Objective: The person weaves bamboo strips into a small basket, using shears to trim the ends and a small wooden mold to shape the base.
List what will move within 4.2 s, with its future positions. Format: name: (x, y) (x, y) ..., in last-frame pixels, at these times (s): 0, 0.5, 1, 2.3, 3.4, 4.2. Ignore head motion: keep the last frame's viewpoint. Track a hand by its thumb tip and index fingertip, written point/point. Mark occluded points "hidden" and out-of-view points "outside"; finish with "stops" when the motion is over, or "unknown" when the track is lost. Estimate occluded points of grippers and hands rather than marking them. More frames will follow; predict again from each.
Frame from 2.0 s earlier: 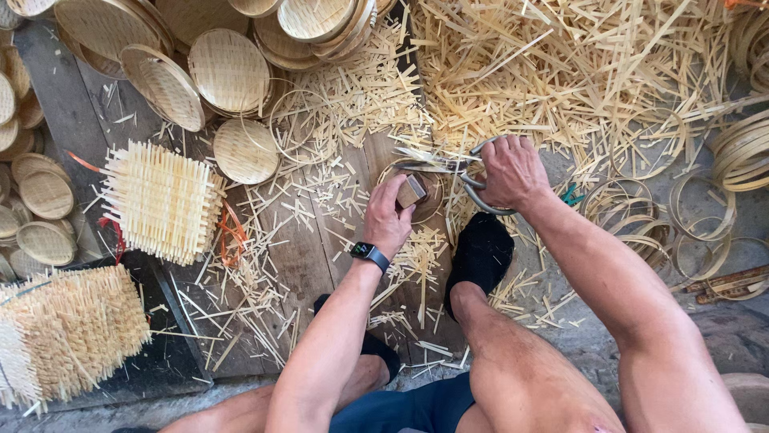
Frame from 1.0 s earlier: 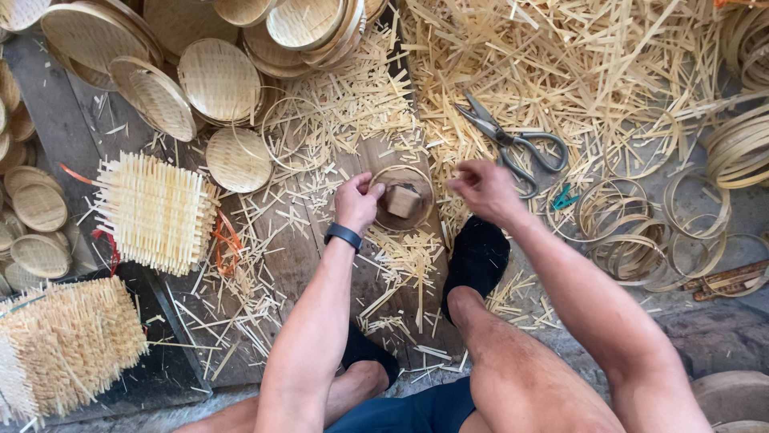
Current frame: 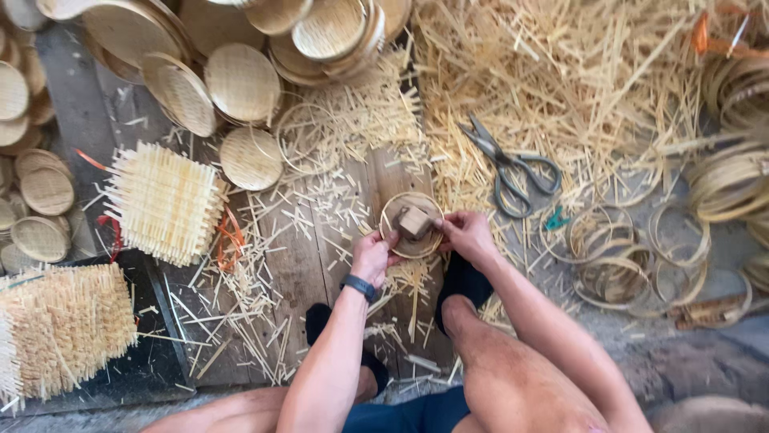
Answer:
round wooden mold with handle: (413, 224) (413, 228) (423, 219) (388, 208) hidden hidden
woven bamboo mat: (163, 202) (163, 202) (163, 202) (266, 164) (405, 202) (390, 197)
thin bamboo ring: (309, 138) (309, 138) (309, 138) (309, 138) (309, 138) (391, 250)
left hand: (396, 230)/(398, 225) (389, 200)/(391, 197) (226, 62)/(283, 71) (273, 231)/(259, 206) (320, 171)/(317, 181) (383, 204)/(393, 228)
right hand: (437, 219)/(440, 221) (420, 232)/(423, 226) (438, 219)/(431, 222) (442, 193)/(430, 198) (441, 197)/(454, 181) (397, 230)/(379, 220)

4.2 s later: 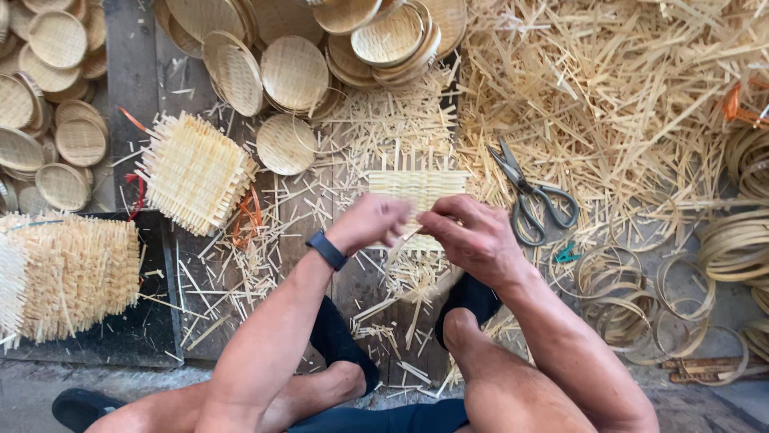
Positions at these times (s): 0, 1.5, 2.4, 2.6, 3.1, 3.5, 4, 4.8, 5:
woven bamboo mat: (417, 198) (417, 198) (418, 199) (416, 199) (432, 184) (426, 186) (443, 193) (439, 198) (440, 190)
thin bamboo ring: (411, 247) (449, 251) (416, 205) (414, 204) (432, 194) (425, 194) (440, 199) (437, 203) (439, 194)
left hand: (412, 201)/(415, 227) (421, 185)/(417, 205) (388, 200)/(383, 196) (388, 198)/(383, 195) (402, 189)/(397, 182) (401, 189)/(395, 183) (440, 172)/(443, 161) (444, 163)/(439, 169) (446, 160)/(442, 154)
right hand: (428, 224)/(418, 210) (481, 194)/(481, 232) (445, 201)/(451, 196) (443, 200)/(449, 196) (462, 194)/(468, 189) (460, 193)/(468, 188) (430, 217)/(426, 234) (463, 183)/(468, 199) (469, 172)/(473, 190)

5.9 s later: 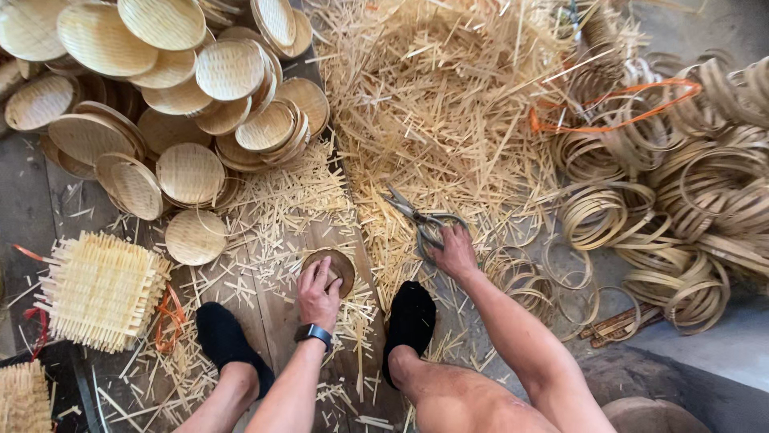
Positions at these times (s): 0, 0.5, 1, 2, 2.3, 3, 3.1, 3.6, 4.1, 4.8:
metal shears: (424, 221) (431, 244) (398, 253) (403, 249) (393, 246) (412, 256) (406, 256) (396, 254) (390, 253) (385, 253)
round wooden mold with handle: (329, 273) (333, 266) (347, 264) (343, 263) (345, 262) (341, 264) (342, 264) (349, 271) stops
woven bamboo mat: (329, 277) (332, 268) (346, 265) (338, 260) (340, 259) (338, 260) (339, 260) (347, 267) (346, 265) (344, 272)
thin bamboo ring: (328, 274) (331, 267) (345, 265) (339, 262) (342, 261) (339, 264) (339, 264) (347, 268) (345, 271) (345, 274)
left hand: (341, 280)/(327, 255) (337, 277)/(335, 250) (349, 278)/(340, 254) (352, 271)/(335, 248) (353, 273)/(340, 251) (362, 277)/(346, 258) (360, 278)/(348, 259) (353, 286)/(347, 260) (355, 283)/(350, 259) (358, 288)/(355, 265)
right hand: (433, 248)/(444, 229) (434, 273)/(448, 262) (405, 266)/(422, 246) (419, 252)/(428, 243) (410, 254)/(424, 242) (417, 267)/(438, 247) (413, 268)/(432, 250) (406, 259)/(420, 240) (401, 262)/(419, 244) (399, 265)/(416, 240)

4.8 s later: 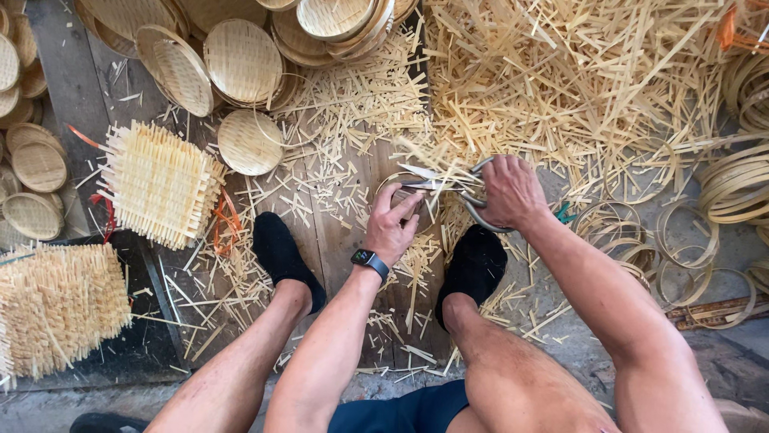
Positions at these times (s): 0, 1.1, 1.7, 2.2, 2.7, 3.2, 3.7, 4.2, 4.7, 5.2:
metal shears: (454, 183) (516, 152) stops
round wooden mold with handle: (404, 198) (413, 209) (408, 199) (418, 210) (438, 195) (383, 195) (386, 193) hidden hidden hidden
woven bamboo mat: (404, 198) (412, 213) (408, 204) (406, 197) outside hidden hidden hidden hidden hidden
woven bamboo mat: (161, 184) (161, 184) (161, 184) (161, 184) (161, 184) (161, 184) (153, 173) (380, 200) (396, 198) (391, 200)
thin bamboo ring: (404, 201) (412, 212) (408, 203) (406, 197) outside hidden hidden hidden hidden hidden
left hand: (416, 219)/(418, 193) (397, 189)/(393, 187) (390, 216)/(392, 212) (390, 191)/(396, 181) (216, 36)/(251, 57) (347, 181)/(338, 173) (167, 191)/(168, 192) (382, 254)/(382, 242) (361, 204)/(352, 200) (293, 141)/(278, 130)
right hand: (469, 200)/(496, 174) (435, 194)/(441, 198) (435, 208)/(442, 213) (412, 217)/(425, 199) (459, 191)/(441, 195) (408, 191)/(404, 187) (421, 199)/(420, 209) (420, 196)/(415, 197) (421, 198)/(424, 193) (437, 189)/(442, 179)

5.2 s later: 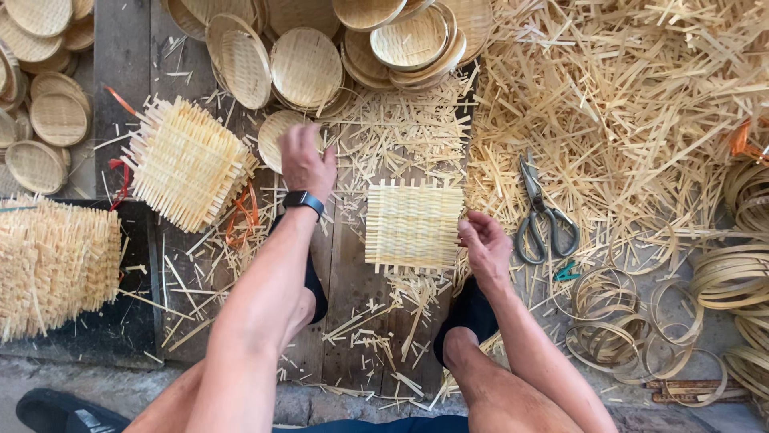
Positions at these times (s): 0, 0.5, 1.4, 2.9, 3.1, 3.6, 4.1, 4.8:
thin bamboo ring: (324, 123) (404, 154) (449, 280) (413, 222) (414, 220) (415, 218) (415, 217) (419, 225)
left hand: (335, 149)/(324, 136) (401, 174)/(406, 172) (424, 190)/(436, 234) (386, 215)/(382, 208) (383, 213)/(379, 207) (385, 213)/(378, 205) (385, 214)/(380, 208) (389, 213)/(387, 211)
right hand: (463, 225)/(467, 217) (441, 230)/(466, 203) (448, 240)/(452, 224) (446, 220)/(451, 213) (444, 219)/(451, 211) (445, 216)/(450, 210) (444, 217)/(449, 212) (452, 217)/(456, 218)

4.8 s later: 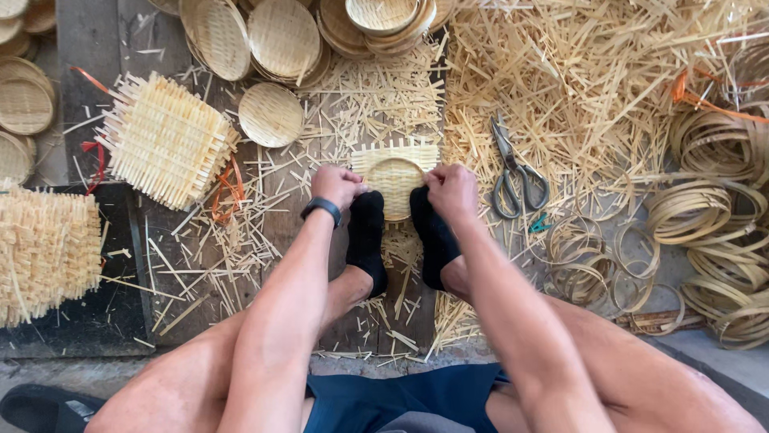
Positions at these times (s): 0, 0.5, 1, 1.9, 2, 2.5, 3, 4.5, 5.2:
metal shears: (511, 166) (511, 166) (511, 166) (498, 164) (496, 161) (483, 193) (464, 192) (451, 182) (454, 178)
round wooden mold with handle: hidden (473, 242) (444, 220) (391, 179) (392, 172) (398, 159) (406, 166) (399, 179) (396, 185)
woven bamboo mat: (394, 180) (405, 180) (400, 183) (394, 177) (393, 173) (399, 159) (408, 167) (402, 174) (398, 181)
thin bamboo ring: (394, 189) (403, 182) (400, 188) (395, 178) (395, 172) (402, 158) (412, 165) (403, 176) (400, 181)
left hand: (362, 180)/(360, 179) (396, 148)/(396, 150) (396, 150)/(394, 156) (400, 200)/(398, 169) (400, 191)/(397, 158) (401, 175)/(411, 144) (413, 182)/(418, 152) (415, 191)/(416, 168) (401, 195)/(400, 167)
right hand: (427, 174)/(430, 176) (393, 210)/(388, 226) (419, 164)/(423, 171) (500, 195)/(519, 177) (493, 193)/(514, 180) (478, 212)/(498, 204) (474, 207)/(486, 197) (469, 190)/(487, 179) (478, 185)/(488, 182)

